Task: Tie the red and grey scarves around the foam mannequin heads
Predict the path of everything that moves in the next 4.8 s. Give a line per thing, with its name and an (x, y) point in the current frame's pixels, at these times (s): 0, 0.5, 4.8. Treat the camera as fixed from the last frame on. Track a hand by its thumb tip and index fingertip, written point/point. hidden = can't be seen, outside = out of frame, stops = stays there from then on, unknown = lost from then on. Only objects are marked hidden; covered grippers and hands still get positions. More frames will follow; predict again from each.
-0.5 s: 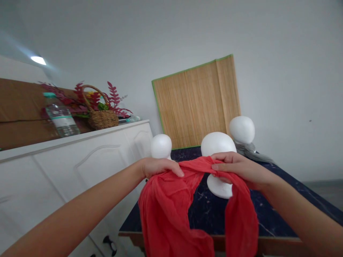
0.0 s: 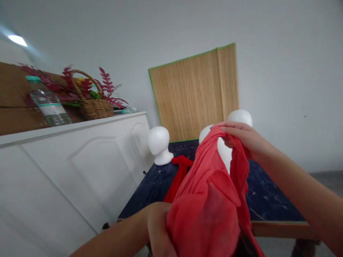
coral red scarf: (208, 187) (168, 163) hidden
right hand: (220, 130)/(214, 129) (228, 135)/(233, 143) (212, 182)/(210, 179)

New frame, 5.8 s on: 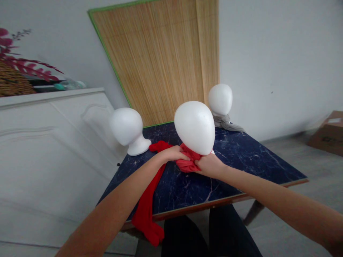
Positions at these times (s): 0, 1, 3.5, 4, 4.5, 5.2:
coral red scarf: hidden (189, 171) (196, 158) (199, 162) (218, 155) (237, 139)
white foam mannequin head: (195, 131) (195, 131) (198, 128) (198, 128) (217, 117) (241, 112)
right hand: (193, 169)/(197, 165) (196, 164)/(196, 166) (204, 159)/(206, 149) (202, 159)/(206, 146) (218, 152)/(219, 134) (237, 131)/(238, 127)

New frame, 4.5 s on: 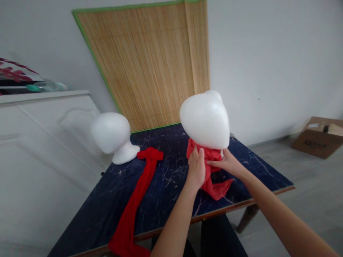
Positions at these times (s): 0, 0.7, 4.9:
coral red scarf: (208, 164) (228, 146) (226, 148)
white foam mannequin head: (205, 125) (230, 119) (228, 123)
right hand: (207, 162)/(209, 142) (227, 138)/(228, 133) unknown

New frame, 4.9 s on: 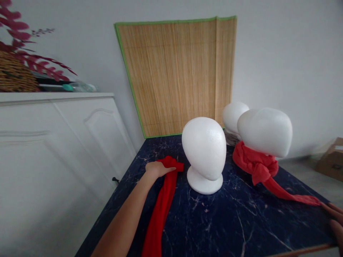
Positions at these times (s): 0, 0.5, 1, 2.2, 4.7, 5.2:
deep red scarf: hidden (153, 204) (118, 220) (270, 232) (178, 165) (190, 192)

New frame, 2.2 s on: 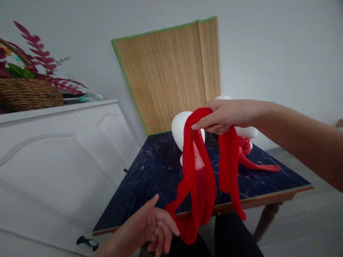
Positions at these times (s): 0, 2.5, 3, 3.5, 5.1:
deep red scarf: (201, 168) (172, 153) (179, 169) (193, 169) (197, 184)
right hand: (191, 129)/(212, 126) (215, 145)/(211, 142) (202, 161)/(211, 162) (195, 159)/(195, 166) (208, 152)/(203, 153)

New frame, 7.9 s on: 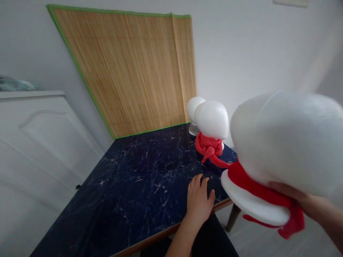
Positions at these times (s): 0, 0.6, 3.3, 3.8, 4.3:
deep red scarf: (263, 191) (246, 175) (253, 185) (194, 198) (183, 192)
white foam mannequin head: (284, 150) (260, 141) (242, 147) (174, 143) (159, 153)
right hand: (268, 179)/(270, 163) (240, 164)/(253, 148) (240, 166)/(242, 152) (169, 170)/(178, 148) (172, 173)/(172, 155)

